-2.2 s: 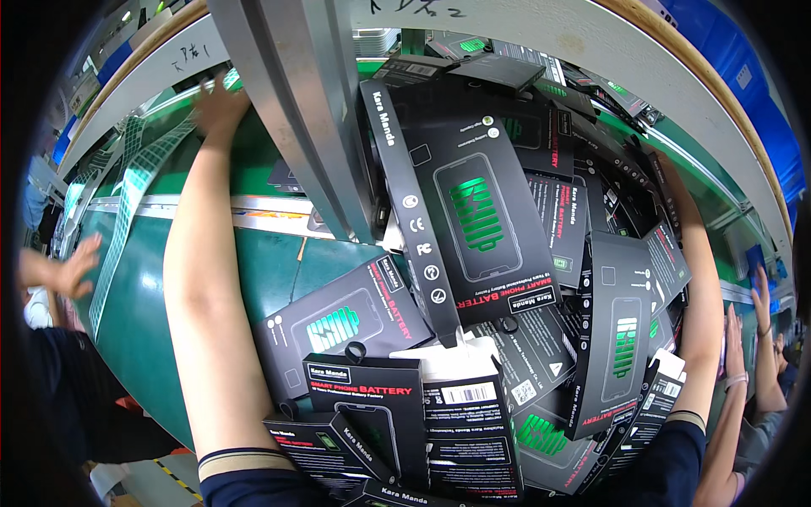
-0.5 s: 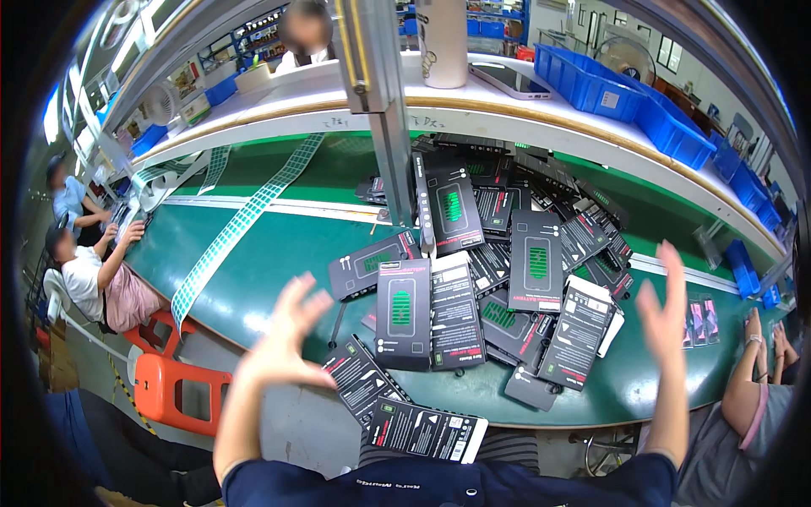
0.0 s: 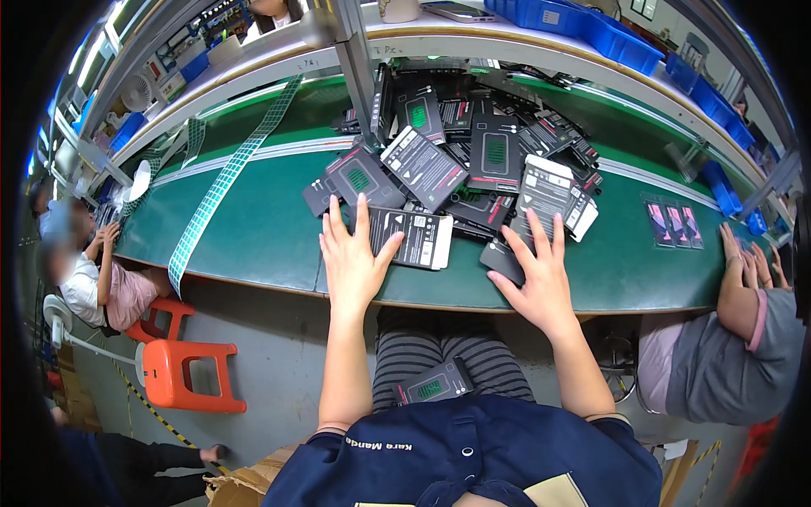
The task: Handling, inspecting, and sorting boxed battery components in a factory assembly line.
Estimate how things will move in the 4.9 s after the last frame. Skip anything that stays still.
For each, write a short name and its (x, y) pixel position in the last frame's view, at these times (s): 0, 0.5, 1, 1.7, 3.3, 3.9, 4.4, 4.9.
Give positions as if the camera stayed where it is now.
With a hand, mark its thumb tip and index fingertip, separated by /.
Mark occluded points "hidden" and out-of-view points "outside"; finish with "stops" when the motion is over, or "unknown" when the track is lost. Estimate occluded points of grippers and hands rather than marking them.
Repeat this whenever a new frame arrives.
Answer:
pile of black battery boxes: (469, 171) (476, 159) (464, 148) (484, 144) (484, 130) stops
black battery box: (408, 238) (429, 259) (450, 269) (495, 224) (511, 304) (518, 269) (484, 284) (485, 284)
pink battery in clear tray: (659, 223) (659, 223) (645, 221) (625, 219) (569, 278) hidden hidden hidden
left hand: (400, 236)/(360, 194) (418, 258)/(398, 188) (435, 296)/(438, 217) (468, 254)/(486, 195) (502, 321)/(510, 255) (526, 294)/(501, 210) (486, 251)/(455, 233) (474, 250)/(456, 243)
right hand: (498, 273)/(508, 230) (525, 246)/(508, 206) (554, 141)/(535, 112) (592, 235)/(613, 213) (559, 304)/(572, 287) (570, 261)/(567, 228) (499, 258)/(499, 242) (492, 269)/(515, 264)

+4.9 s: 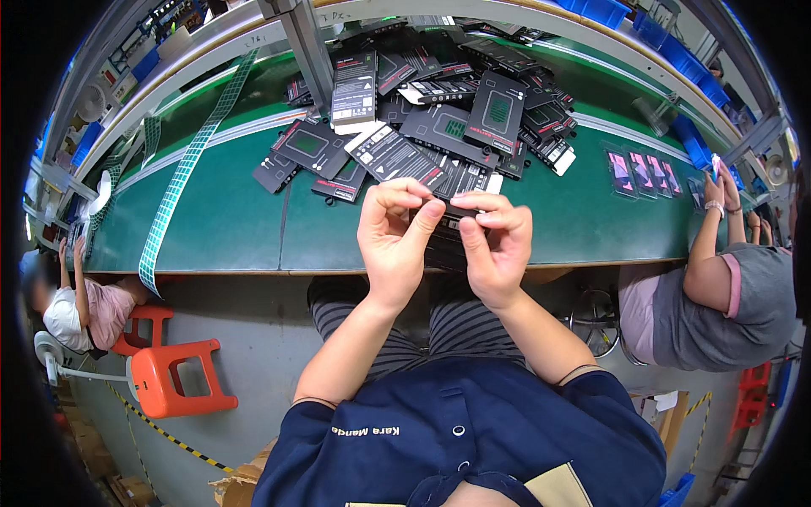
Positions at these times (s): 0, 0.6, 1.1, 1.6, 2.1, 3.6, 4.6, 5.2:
black battery box: (444, 234) (261, 242) (279, 236) stops
black battery box: (393, 156) (388, 160) (443, 241) (476, 240) (445, 195) (252, 242) stops
black battery box: (466, 180) (466, 180) (466, 180) (466, 180) (466, 180) (454, 237) (474, 212) (448, 211)
pink battery in clear tray: (620, 172) (620, 172) (620, 172) (535, 242) hidden hidden hidden hidden
left hand: (433, 205)/(413, 200) (257, 248)/(240, 228) (418, 244)/(412, 203) (472, 275)/(477, 215) (468, 221)/(420, 171) (462, 266)/(466, 229) (479, 246)/(463, 190) (429, 173)/(412, 171)
right hand: (454, 224)/(478, 216) (403, 216)/(404, 175) (568, 167)/(584, 155) (531, 263)/(542, 232) (473, 191)/(449, 179) (593, 162)/(596, 161) (508, 225)/(503, 183) (466, 180)/(468, 172)

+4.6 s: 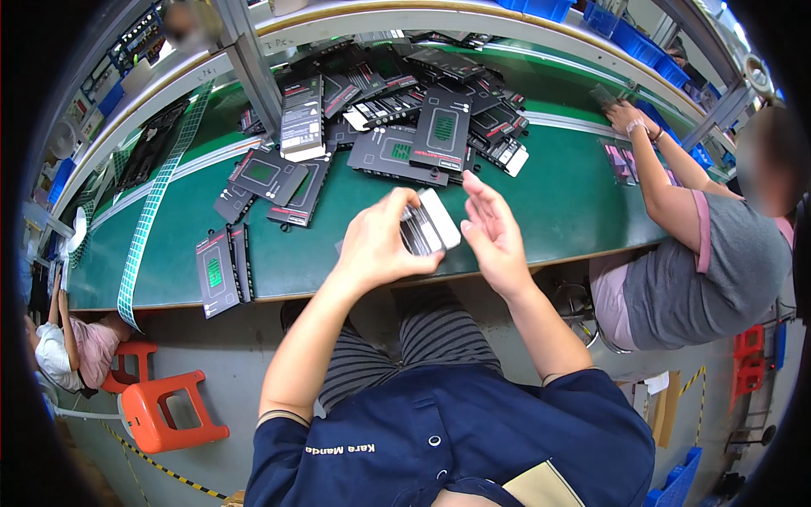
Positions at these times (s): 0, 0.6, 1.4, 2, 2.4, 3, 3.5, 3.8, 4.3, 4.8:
black battery box: (421, 224) (385, 228) (365, 254) (315, 262) (222, 251) (222, 261) stops
black battery box: (442, 127) (442, 127) (442, 127) (442, 127) (447, 125) (397, 197) (442, 228) (442, 248) (394, 231) (392, 238)
pink battery in clear tray: (617, 161) (617, 161) (617, 161) (617, 161) (617, 161) (616, 157) (519, 220) (486, 248) hidden hidden
left hand: (433, 256)/(411, 202) (368, 192)/(352, 191) (322, 215)/(335, 202) (299, 249)/(297, 226) (235, 254)/(202, 233) (380, 232)/(376, 180) (433, 242)/(437, 207) (437, 279)/(439, 218) (377, 197)/(353, 193) (348, 218)/(328, 195)
right hand: (458, 233)/(449, 192) (406, 194)/(408, 185) (378, 265)/(395, 261) (352, 309)/(348, 300) (448, 181)/(441, 130) (590, 162)/(613, 150) (517, 244)/(536, 219) (489, 276)/(476, 241) (413, 207)/(404, 199) (393, 253)/(413, 243)

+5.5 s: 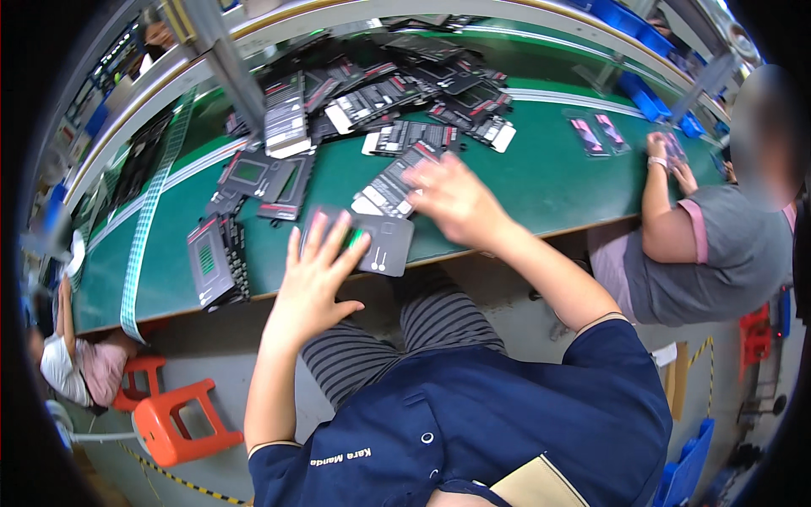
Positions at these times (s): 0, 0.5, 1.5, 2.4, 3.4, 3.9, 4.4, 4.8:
black battery box: (361, 241) (355, 180) (384, 189) (342, 224) (207, 255) stops
black battery box: (397, 184) (409, 140) (409, 140) (409, 140) (416, 229) (414, 225) (413, 230) (365, 208)
pink battery in clear tray: (585, 134) (553, 157) hidden hidden hidden hidden hidden hidden
pink battery in clear tray: (611, 132) (611, 132) (611, 132) (611, 132) (599, 136) (483, 189) (390, 223) hidden
left hand: (351, 303)/(360, 234) (351, 207)/(349, 173) (419, 230)/(372, 165) (314, 206)/(302, 187) (411, 262)/(389, 222) (423, 254)/(406, 195) (433, 252)/(420, 187) (346, 168)/(329, 165)
right hand: (435, 204)/(421, 196) (546, 174)/(560, 150) (440, 183)/(425, 138) (366, 261)/(375, 257) (588, 152)/(603, 137) (495, 211)/(501, 177) (419, 214)/(413, 156) (389, 176)/(376, 164)

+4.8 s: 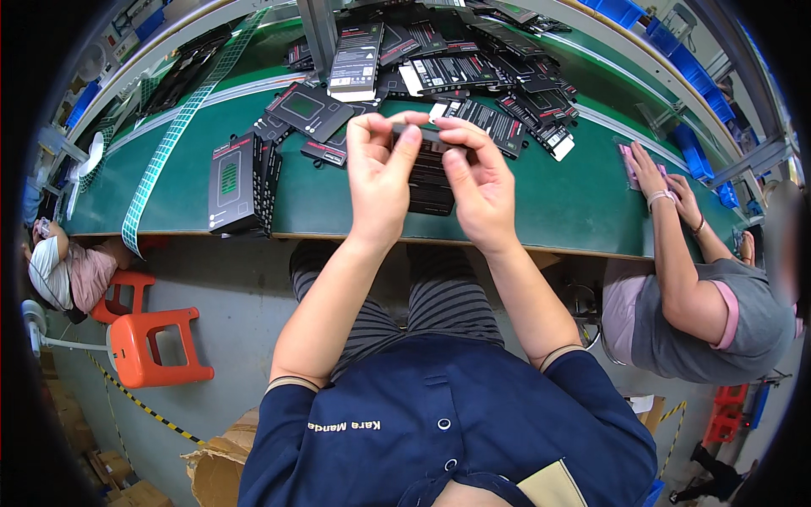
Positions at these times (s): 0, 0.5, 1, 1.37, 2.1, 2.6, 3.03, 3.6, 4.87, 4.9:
black battery box: (428, 171) (431, 175) (238, 152) (224, 181) (224, 181) (224, 181) (224, 181) (224, 181) hidden hidden
black battery box: (484, 124) (484, 124) (461, 151) (446, 189) (440, 205) (463, 188) (430, 180) (390, 190) (218, 181) (218, 181)
black battery box: (329, 148) (329, 148) (329, 148) (329, 148) (329, 148) (329, 148) (329, 148) (329, 148) (416, 187) (417, 185)
pink battery in clear tray: hidden (608, 157) (608, 157) (590, 159) (490, 205) hidden hidden hidden hidden hidden
pink battery in clear tray: hidden hidden (635, 171) (635, 171) (635, 171) (635, 171) (635, 171) (635, 171) (590, 173) (581, 180)
left hand: (412, 126)/(394, 119) (383, 148)/(356, 127) (271, 175)/(247, 156) (441, 231)/(416, 187) (437, 237)/(436, 177) (462, 229)/(454, 154) (418, 138)/(406, 132) (340, 138)/(346, 124) (393, 188)/(399, 163) (395, 190)/(400, 161)
right hand: (454, 147)/(444, 131) (428, 194)/(457, 181) (438, 216)/(451, 182) (574, 177)/(592, 159) (483, 222)/(490, 202) (481, 173)/(480, 148) (460, 149)/(458, 135) (406, 204)/(425, 196) (580, 194)/(593, 183) (573, 199)/(587, 189)

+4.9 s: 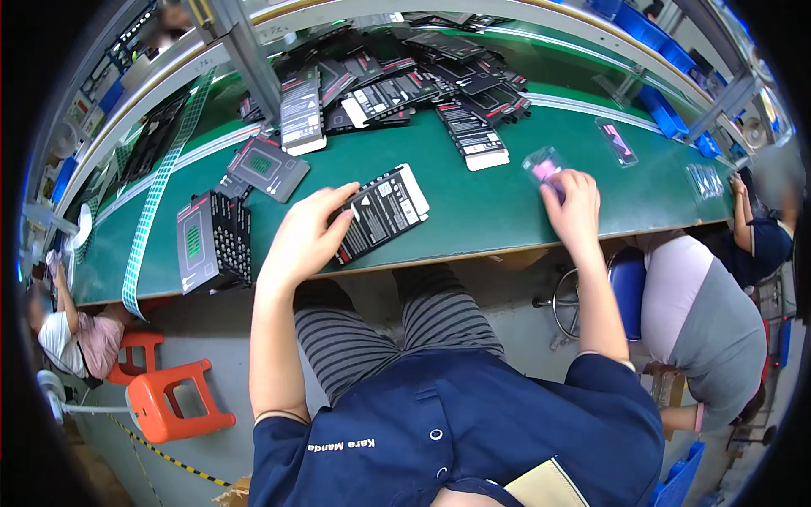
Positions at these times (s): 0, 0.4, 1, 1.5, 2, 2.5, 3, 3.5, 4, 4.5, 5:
black battery box: (378, 213) (403, 231) (385, 204) (383, 207) (195, 224) (194, 239) stops
black battery box: (267, 169) (267, 169) (267, 169) (267, 169) (267, 169) (368, 228) (379, 221) (378, 225) (395, 232) (355, 200) (353, 213)
pink battery in clear tray: (546, 171) (464, 227) hidden hidden hidden hidden hidden hidden hidden hidden hidden
pink battery in clear tray: (617, 142) (617, 142) (617, 142) (617, 142) (617, 142) (617, 142) (562, 168) (432, 203) (388, 245) hidden hidden
left hand: (358, 221)/(359, 193) (400, 270)/(398, 208) (405, 197)/(360, 174) (369, 176)/(354, 172) (195, 229)/(171, 206) (372, 276)/(366, 218) (380, 248)/(370, 194) (390, 255)/(376, 199) (401, 258)/(392, 203) (397, 204)/(314, 170) (385, 219)/(308, 190)
right hand: (544, 191)/(557, 177) (471, 244)/(474, 218) (416, 185)/(395, 168) (404, 185)/(415, 167) (291, 257)/(288, 233) (446, 211)/(432, 186) (559, 184)/(580, 162) (459, 234)/(464, 201) (431, 246)/(408, 219) (370, 164)/(352, 142) (366, 187)/(348, 165)

